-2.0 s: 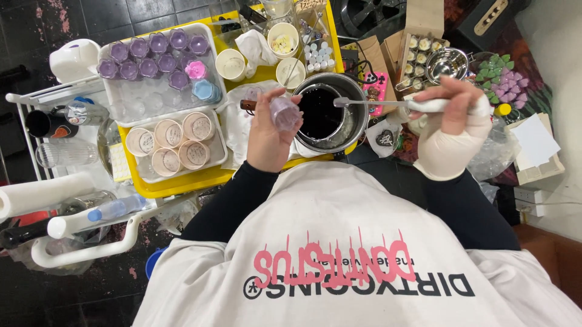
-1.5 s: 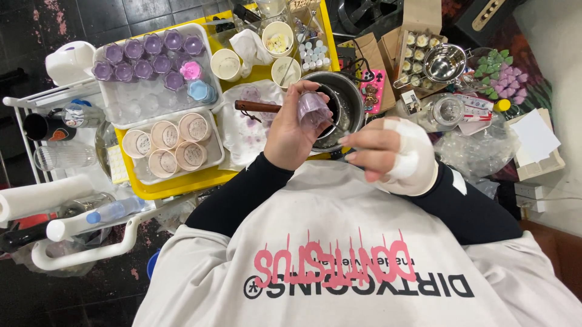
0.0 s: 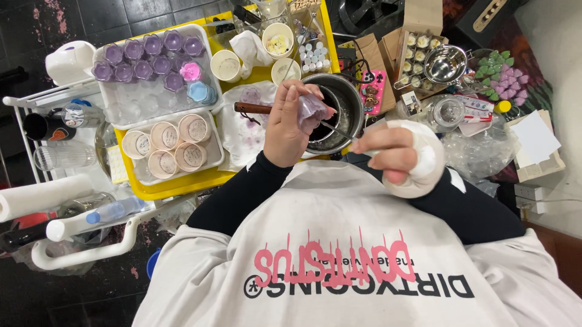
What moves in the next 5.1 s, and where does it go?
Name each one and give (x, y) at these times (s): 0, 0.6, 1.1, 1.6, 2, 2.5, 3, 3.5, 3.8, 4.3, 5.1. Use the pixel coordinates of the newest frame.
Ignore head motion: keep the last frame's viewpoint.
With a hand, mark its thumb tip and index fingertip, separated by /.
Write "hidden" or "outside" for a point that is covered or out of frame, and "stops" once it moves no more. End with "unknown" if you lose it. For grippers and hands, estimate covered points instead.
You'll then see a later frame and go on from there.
translucent purple plastic mold: (312, 110) (316, 108) (320, 106) (320, 103) (317, 102) (314, 101) (310, 98) (312, 100) (317, 106) (318, 106) (323, 106)
long metal spoon with white-wrapped handle: (350, 137) (358, 139) (354, 144) (352, 144) (361, 121) (368, 119) (367, 130) (356, 133) (343, 141) (344, 143) (346, 138)
left hand: (291, 91)/(305, 94) (298, 92)/(308, 94) (306, 91)/(312, 91) (311, 87)/(316, 88) (309, 90)/(311, 89) (305, 90)/(307, 89) (301, 82)/(306, 80) (294, 83)/(310, 78) (301, 86)/(319, 84) (304, 87)/(318, 86) (315, 90)/(326, 88)
right hand: (383, 176)/(377, 163) (394, 175)/(387, 160) (376, 194)/(377, 172) (366, 198)/(369, 172) (403, 134)/(391, 130) (430, 121)/(410, 117) (409, 152)/(396, 143) (382, 179)/(377, 160) (354, 186)/(361, 170) (358, 196)/(365, 174) (357, 186)/(364, 166)

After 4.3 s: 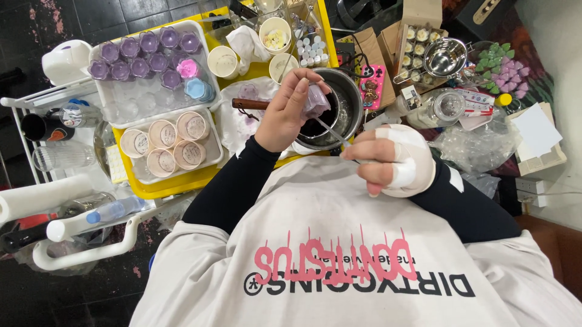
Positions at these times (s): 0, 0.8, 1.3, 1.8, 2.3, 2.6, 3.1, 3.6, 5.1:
long metal spoon with white-wrapped handle: (342, 139) (343, 134) (346, 134) (345, 134) (351, 128) (350, 139) (361, 131) (359, 131) (345, 123)
right hand: (356, 192)/(363, 170) (355, 182)/(362, 162) (356, 179)/(362, 160) (360, 178)/(364, 161) (368, 174)/(369, 154) (372, 178)/(375, 167) (387, 143)/(383, 142) (377, 152)/(377, 148) (364, 159)/(362, 148)

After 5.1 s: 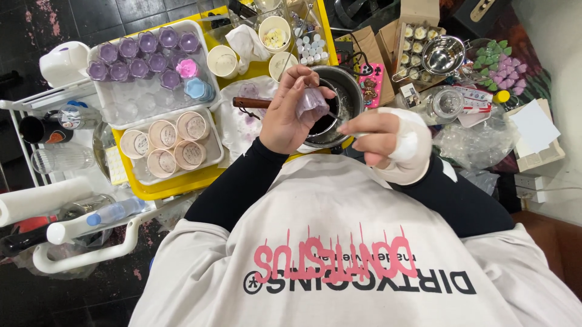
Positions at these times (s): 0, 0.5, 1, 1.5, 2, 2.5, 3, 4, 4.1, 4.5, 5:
long metal spoon with white-wrapped handle: (343, 122) (344, 127) (346, 133) (347, 121) (347, 132) (349, 129) (343, 126) (356, 133) (347, 131) (334, 140) (338, 143)
right hand: (362, 158)/(360, 146) (367, 160)/(364, 151) (385, 165)/(375, 152) (377, 151)/(373, 144) (377, 161)/(373, 153) (387, 158)/(379, 146) (373, 151)/(368, 145) (405, 171)/(391, 151) (380, 176)/(374, 158) (348, 193)/(355, 170) (360, 177)/(362, 162)

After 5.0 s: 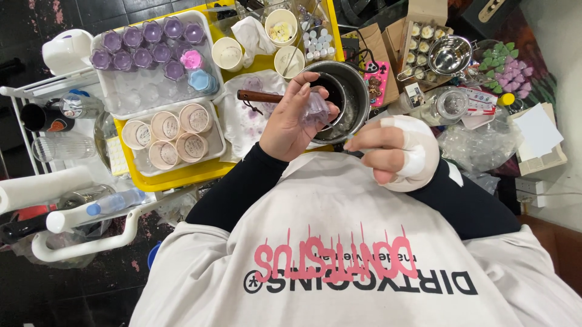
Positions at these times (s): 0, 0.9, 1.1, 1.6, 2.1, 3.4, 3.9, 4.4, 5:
long metal spoon with white-wrapped handle: (345, 141) (349, 137) (341, 138) (346, 137) (350, 135) (364, 129) (362, 132) (364, 128) (361, 135)
right hand: (366, 176)/(368, 161) (385, 176)/(378, 157) (360, 190)/(361, 163) (366, 186)/(368, 166) (372, 178)/(369, 161) (422, 150)/(399, 139) (413, 161)/(392, 146) (413, 162)/(394, 148) (399, 166)/(387, 155)

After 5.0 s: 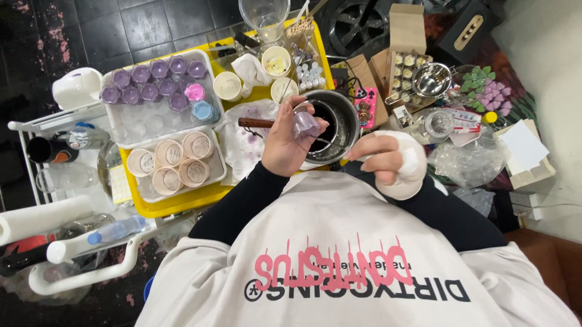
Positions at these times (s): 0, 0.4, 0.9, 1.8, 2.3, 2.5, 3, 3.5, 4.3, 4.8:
translucent purple plastic mold: (306, 124) (303, 121) (300, 123) (292, 115) (293, 116) (293, 117) (296, 119) (295, 118) (269, 130) (276, 133)
long metal spoon with white-wrapped handle: (344, 149) (338, 141) (337, 146) (332, 150) (344, 140) (339, 143) (322, 155) (323, 152) (330, 127) (328, 138)
left hand: (285, 108)/(302, 100) (283, 103)/(302, 96) (278, 102)/(297, 97) (265, 100)/(280, 100) (263, 101)/(284, 100) (263, 99)/(285, 100) (264, 104)/(288, 102) (261, 105)/(287, 103) (236, 120)/(259, 116) (251, 115)/(267, 116)
right hand: (379, 177)/(368, 167) (369, 171)/(359, 162) (379, 177)/(366, 165) (361, 176)/(358, 171) (401, 154)/(380, 148) (376, 175)/(367, 163) (331, 183)/(338, 179) (347, 181)/(345, 174) (331, 140)/(332, 136) (338, 145)/(331, 142)

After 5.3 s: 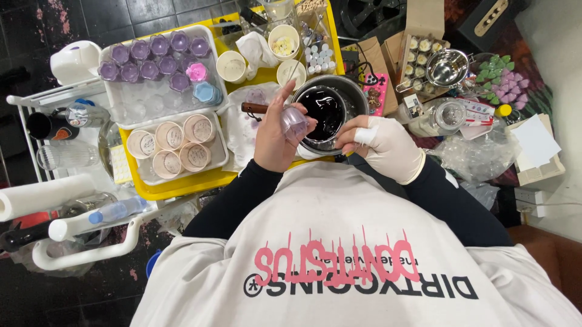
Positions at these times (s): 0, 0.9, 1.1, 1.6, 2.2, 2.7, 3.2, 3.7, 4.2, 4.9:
translucent purple plastic mold: (294, 123) (294, 129) (294, 129) (290, 125) (286, 124) stops
long metal spoon with white-wrapped handle: (337, 137) (337, 140) (345, 132) (342, 130) (364, 115) (371, 108) (363, 110) (374, 111) (362, 102) (379, 104)
left hand: (278, 97)/(293, 81) (278, 104)/(293, 90) (278, 106)/(294, 92) (273, 102)/(288, 89) (268, 103)/(284, 94) (260, 103)/(276, 94) stops
right hand: (346, 149)/(340, 145) (344, 148)/(344, 145) (349, 137)/(350, 135) (346, 144)/(350, 143) (390, 105)/(378, 112) (426, 93)/(403, 95) (388, 102)/(385, 88) (404, 105)/(402, 98) (400, 80)/(389, 69) (409, 73)/(405, 54)

